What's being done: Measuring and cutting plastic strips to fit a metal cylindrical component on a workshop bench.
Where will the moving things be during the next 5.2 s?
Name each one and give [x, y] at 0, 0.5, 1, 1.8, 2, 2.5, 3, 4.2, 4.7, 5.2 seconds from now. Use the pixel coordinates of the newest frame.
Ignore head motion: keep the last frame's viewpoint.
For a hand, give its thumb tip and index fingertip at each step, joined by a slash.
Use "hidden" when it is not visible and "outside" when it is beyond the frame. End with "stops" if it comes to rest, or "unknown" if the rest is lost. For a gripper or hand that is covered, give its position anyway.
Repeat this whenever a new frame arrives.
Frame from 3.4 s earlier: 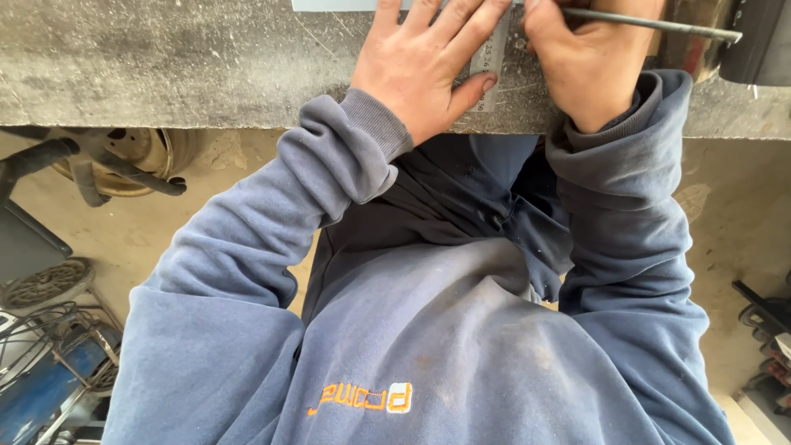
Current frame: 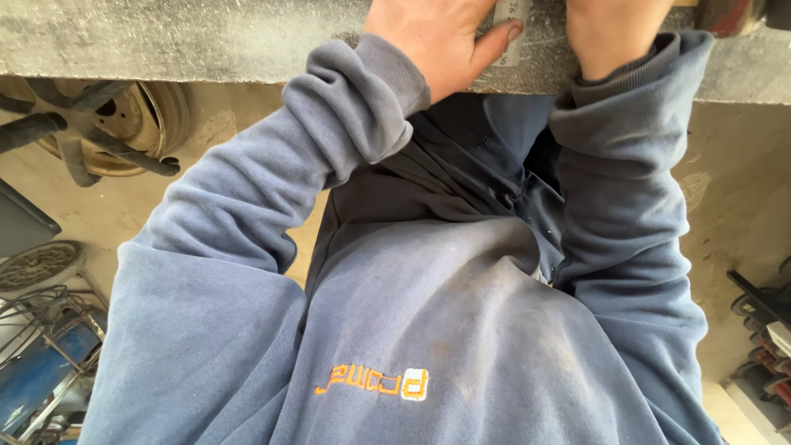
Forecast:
pale blue plastic strip: hidden hidden [353, 89] [638, 196] [642, 190] [635, 190] [639, 174] [671, 207] [717, 223] [682, 221]
short steel ruler: [512, 25] [512, 25] outside outside stops

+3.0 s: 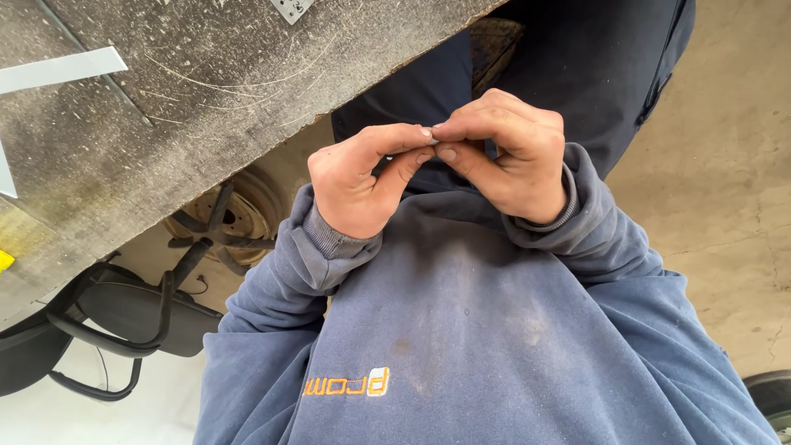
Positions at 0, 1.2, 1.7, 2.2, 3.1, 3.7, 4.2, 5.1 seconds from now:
pale blue plastic strip: [431, 140] [470, 152] [517, 142] [509, 150] [460, 179] [477, 175] [493, 178] [540, 116]
left hand: [427, 150]/[419, 131] [435, 151]/[430, 138] [440, 143]/[441, 134] [428, 151]/[430, 141] [450, 185]/[457, 162] [459, 196]/[458, 175] [454, 188]/[456, 175] [452, 136]/[456, 119]
right hand: [439, 145]/[442, 128] [445, 169]/[461, 121] [475, 143]/[467, 129] [446, 168]/[444, 151] [473, 161]/[477, 147] [468, 187]/[479, 174] [475, 188]/[492, 151] [469, 142]/[480, 111]

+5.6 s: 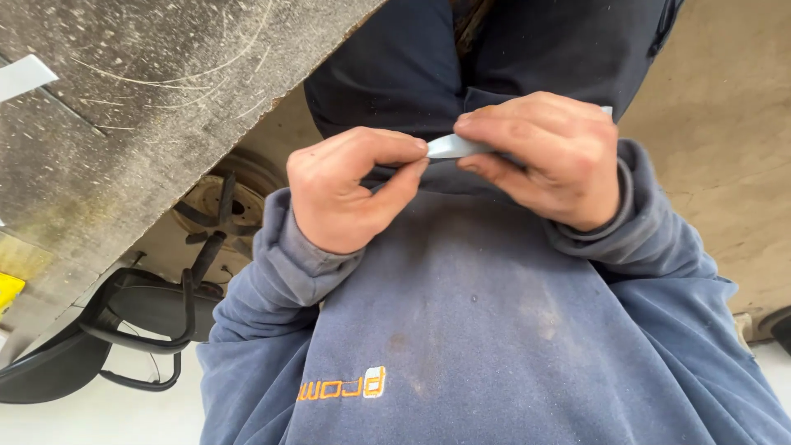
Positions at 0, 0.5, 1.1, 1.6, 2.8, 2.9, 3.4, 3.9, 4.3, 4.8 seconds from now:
pale blue plastic strip: [501, 138] [441, 149] [433, 139] [443, 128] [457, 137] [457, 135] [470, 131] [473, 140] [461, 139] [476, 136]
left hand: [419, 159]/[417, 147] [428, 151]/[427, 133] [423, 150]/[426, 112] [412, 133]/[424, 121] [450, 137]/[445, 117] [444, 134]/[446, 119] [440, 131]/[446, 112] [452, 135]/[456, 118] [473, 144]/[468, 108] [455, 131]/[468, 118]
right hand: [458, 161]/[468, 127] [442, 156]/[443, 132] [449, 137]/[447, 120] [456, 139]/[455, 122] [465, 147]/[463, 126] [461, 140]/[462, 123] [494, 149]/[493, 127] [496, 147]/[494, 131] [491, 142]/[499, 128] [496, 151]/[505, 129]

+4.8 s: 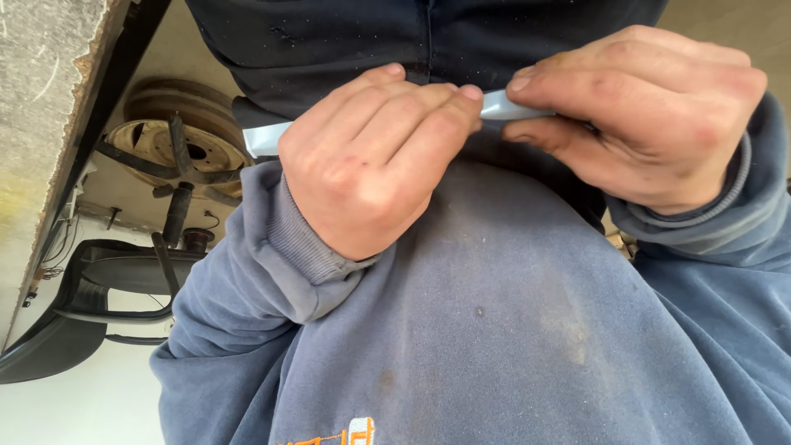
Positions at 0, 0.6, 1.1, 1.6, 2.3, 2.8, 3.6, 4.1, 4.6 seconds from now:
pale blue plastic strip: [484, 109] [482, 112] [450, 110] [490, 76] [493, 88] [512, 80] [518, 80] [519, 80] [484, 89]
left hand: [452, 109]/[471, 85] [457, 106]/[472, 82] [377, 137]/[352, 72] [391, 137]/[383, 108] [400, 126]/[381, 104] [398, 135]/[387, 123] [396, 139]/[385, 125] [395, 152]/[386, 144] [393, 131]/[376, 104]
right hand: [513, 122]/[529, 90] [520, 113]/[518, 97] [573, 113]/[600, 86] [447, 148]/[451, 91] [418, 132]/[416, 96] [410, 132]/[407, 105] [424, 127]/[411, 107] [414, 138]/[400, 116] [423, 126]/[422, 97]

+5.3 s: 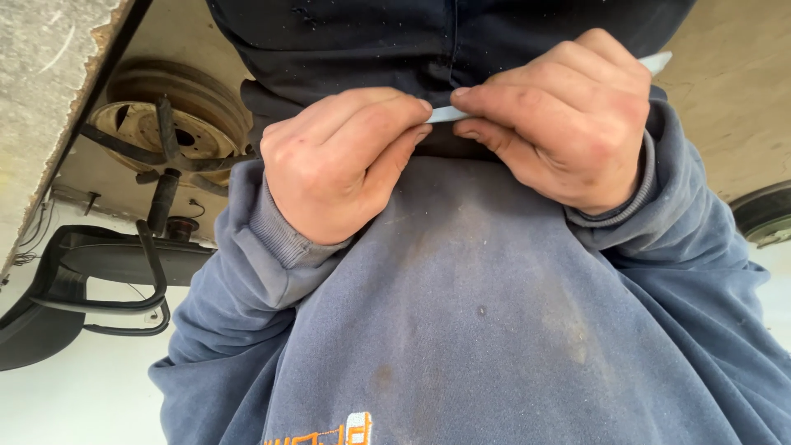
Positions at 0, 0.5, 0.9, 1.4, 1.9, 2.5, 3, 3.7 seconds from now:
pale blue plastic strip: [507, 101] [531, 103] [476, 136] [487, 138] [513, 134] [517, 143] [514, 140] [487, 159]
left hand: [420, 120]/[419, 102] [450, 125]/[447, 96] [453, 131]/[449, 115] [404, 139]/[426, 120] [469, 138]/[492, 103] [454, 142]/[467, 117] [465, 150]/[467, 109] [438, 185]/[442, 140]
right hand: [462, 120]/[475, 96] [464, 139]/[465, 110] [488, 147]/[494, 123] [539, 139]/[558, 111] [504, 135]/[532, 108] [555, 149]/[565, 121] [555, 151]/[582, 120] [528, 167]/[542, 134]

